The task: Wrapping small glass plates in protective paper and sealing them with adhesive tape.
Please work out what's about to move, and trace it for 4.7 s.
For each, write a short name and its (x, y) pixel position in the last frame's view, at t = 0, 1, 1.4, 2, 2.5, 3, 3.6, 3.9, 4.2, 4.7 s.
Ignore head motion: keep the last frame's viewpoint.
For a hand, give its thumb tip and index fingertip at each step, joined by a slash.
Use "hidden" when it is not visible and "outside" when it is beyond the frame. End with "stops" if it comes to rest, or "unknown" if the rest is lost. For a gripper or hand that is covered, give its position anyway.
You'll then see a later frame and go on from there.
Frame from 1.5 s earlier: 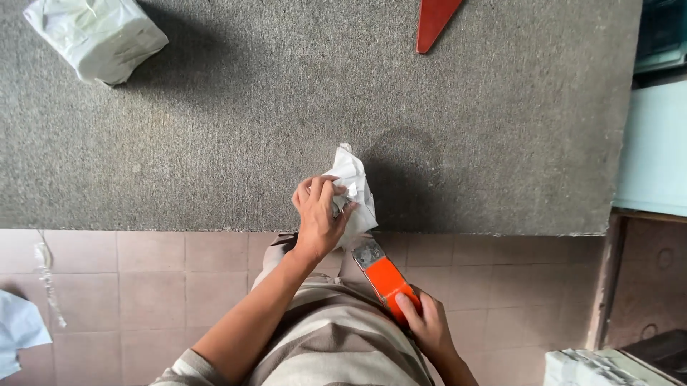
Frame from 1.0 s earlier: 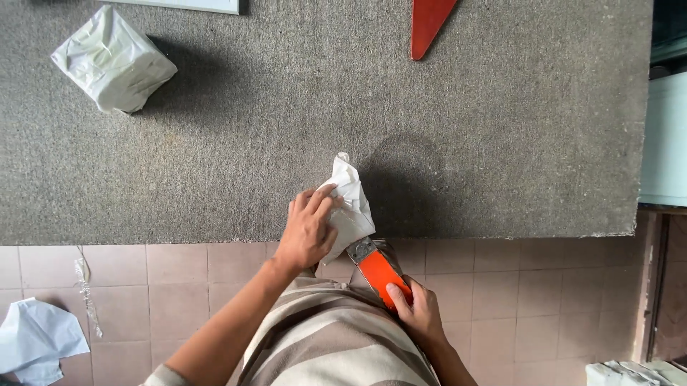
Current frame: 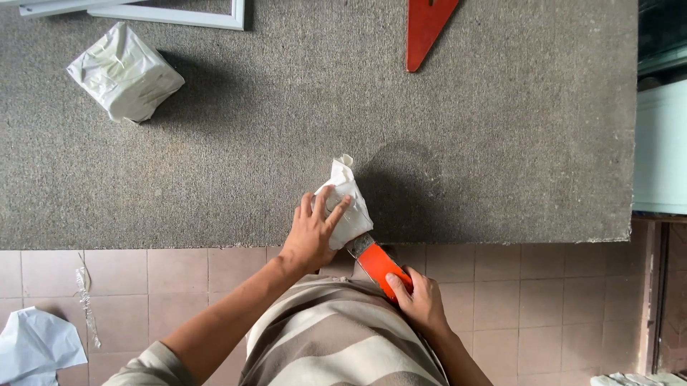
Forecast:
white paper-wrapped package: (343, 209) (311, 168) (321, 181) (330, 166) (328, 164) (325, 172) (317, 170) (315, 162) (304, 149) (298, 128)
orange tape dispenser: (380, 266) (329, 191) (337, 191) (337, 192) (336, 183) (362, 237) (365, 231) (364, 223) (357, 207) (349, 201)
left hand: (332, 245)/(347, 195) (317, 138)/(317, 128) (344, 166)/(333, 159) (312, 142)/(316, 136) (315, 138)/(318, 133) (314, 139)/(317, 135) (309, 211)/(356, 193) (310, 198)/(356, 186) (309, 187)/(347, 162) (279, 135)/(278, 91)
right hand: (390, 276)/(403, 289) (337, 200)/(353, 220) (340, 200)/(350, 218) (340, 204)/(356, 219) (341, 190)/(359, 197) (367, 243)/(377, 255) (369, 238)/(375, 245) (368, 232)/(376, 243) (363, 215)/(381, 231) (347, 210)/(369, 188)

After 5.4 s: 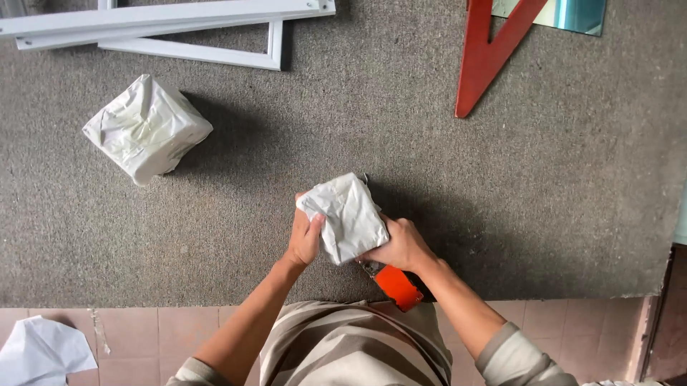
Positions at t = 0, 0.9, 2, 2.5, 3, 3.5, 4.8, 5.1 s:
white paper-wrapped package: (343, 219) (325, 180) (341, 197) (335, 195) (322, 170) (304, 117) (316, 129) (317, 125)
orange tape dispenser: (395, 285) (395, 285) (364, 266) (359, 246) (357, 231) (345, 172) (354, 223) (339, 207)
left hand: (331, 211)/(329, 196) (316, 202)/(320, 160) (325, 224)/(336, 164) (342, 223)/(291, 168) (333, 208)/(289, 159) (278, 135)/(266, 111) (329, 170)/(307, 125) (317, 171)/(304, 127)
right hand: (353, 259)/(365, 224) (324, 183)/(359, 180) (366, 271)/(371, 289) (358, 249)/(368, 268) (356, 235)/(367, 254) (338, 168)/(355, 200) (351, 223)/(363, 246) (335, 205)/(351, 220)

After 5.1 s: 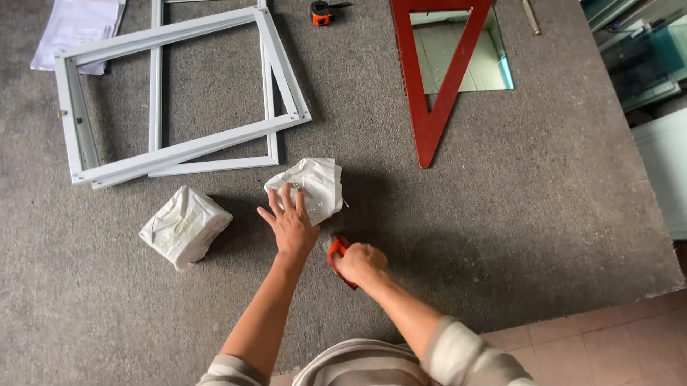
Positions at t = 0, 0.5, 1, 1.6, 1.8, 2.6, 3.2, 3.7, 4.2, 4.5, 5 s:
white paper-wrapped package: (308, 191) (308, 197) (326, 218) (335, 269) (335, 269) (335, 282) (341, 278) (343, 289) (371, 263) (384, 291) (394, 323)
orange tape dispenser: (342, 258) (435, 236) (438, 241) (438, 241) (438, 241) (438, 241) (436, 238) (423, 289) (501, 300) (514, 300) (480, 291)
left hand: (317, 228)/(300, 196) (316, 165)/(296, 167) (321, 219)/(293, 221) (324, 267)/(317, 287) (329, 268)/(319, 288) (322, 249)/(321, 253) (330, 260)/(323, 256) (328, 304)/(308, 296) (370, 228)/(353, 241) (413, 273)/(402, 253) (368, 330)/(340, 322)
right hand: (336, 254)/(353, 265) (428, 253)/(448, 243) (336, 219)/(346, 216) (344, 250)/(357, 259) (345, 260)/(359, 244) (329, 250)/(328, 251) (422, 260)/(444, 252) (442, 319)/(436, 307) (517, 338)/(509, 319) (537, 332)/(528, 319) (513, 324)/(507, 317)

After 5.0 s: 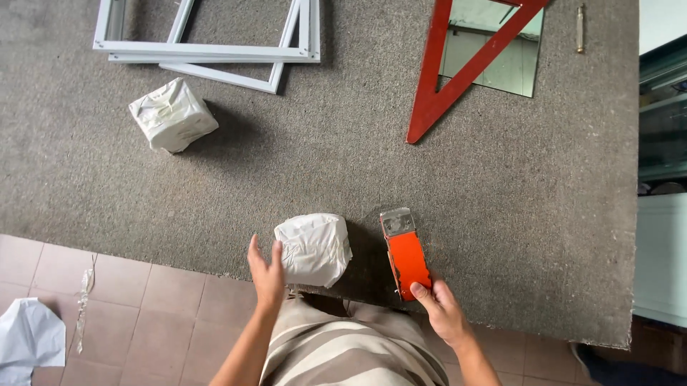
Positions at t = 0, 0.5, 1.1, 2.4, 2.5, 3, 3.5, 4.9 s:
white paper-wrapped package: (312, 250) (325, 249) (323, 246) (323, 246) (323, 246) (323, 246) (325, 240) (314, 197)
orange tape dispenser: (406, 257) (395, 274) (358, 318) (353, 327) (352, 327) (345, 322) (345, 314) (330, 237)
left hand: (284, 243)/(266, 233) (304, 236)/(288, 222) (340, 275)/(340, 280) (326, 198)/(331, 190) (328, 197)/(332, 188) (327, 210)/(326, 199) (346, 262)/(353, 222) (297, 233)/(319, 184)
right hand: (415, 286)/(416, 283) (401, 310)/(413, 313) (357, 344)/(356, 327) (350, 340)/(349, 351) (348, 339)/(346, 348) (343, 330)/(340, 333) (343, 318)/(346, 342) (324, 228)/(329, 257)

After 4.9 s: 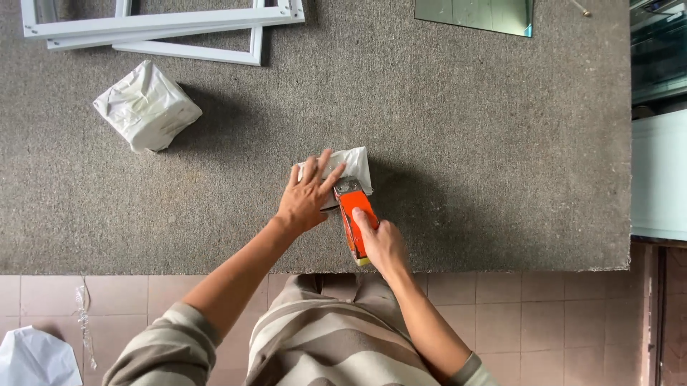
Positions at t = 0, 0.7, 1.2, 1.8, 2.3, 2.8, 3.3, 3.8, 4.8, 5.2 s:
white paper-wrapped package: (335, 179) (336, 177) (331, 172) (315, 132) (321, 127) (303, 173) (287, 151) (274, 130) (264, 129) (246, 111)
orange tape dispenser: (357, 218) (354, 270) (353, 258) (337, 193) (339, 188) (340, 218) (316, 184) (273, 139) (304, 169) (277, 142)
left hand: (321, 219)/(338, 165) (330, 206)/(333, 162) (328, 197)/(330, 149) (304, 128)/(309, 100) (299, 166)/(332, 115) (300, 209)/(302, 158) (282, 180)/(279, 132) (275, 174)/(240, 116) (285, 147)/(247, 99) (249, 108)/(235, 75)
right hand: (356, 212)/(364, 240) (352, 268)/(353, 299) (353, 260)/(365, 291) (339, 199)/(341, 226) (337, 194)/(348, 219) (342, 220)/(360, 239) (314, 188)/(339, 208) (272, 140)/(298, 162) (300, 173)/(325, 185) (279, 145)/(303, 162)

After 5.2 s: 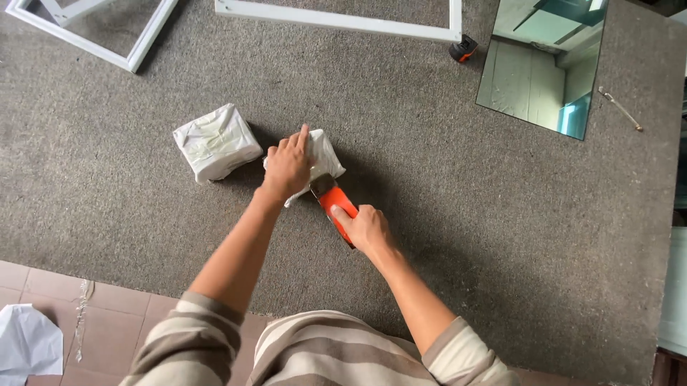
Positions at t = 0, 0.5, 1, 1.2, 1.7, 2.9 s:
white paper-wrapped package: (308, 164) (304, 156) (303, 157) (302, 167) (352, 322) outside
orange tape dispenser: (336, 206) (334, 200) (386, 212) (395, 223) (412, 252) hidden
left hand: (311, 162)/(307, 130) (327, 179)/(304, 119) (319, 184)/(303, 121) (318, 191)/(303, 130) (340, 286)/(352, 285) outside
right hand: (338, 210)/(353, 225) (325, 201)/(349, 205) (372, 234)/(386, 227) (379, 246)/(394, 226) (355, 321)/(400, 279) outside

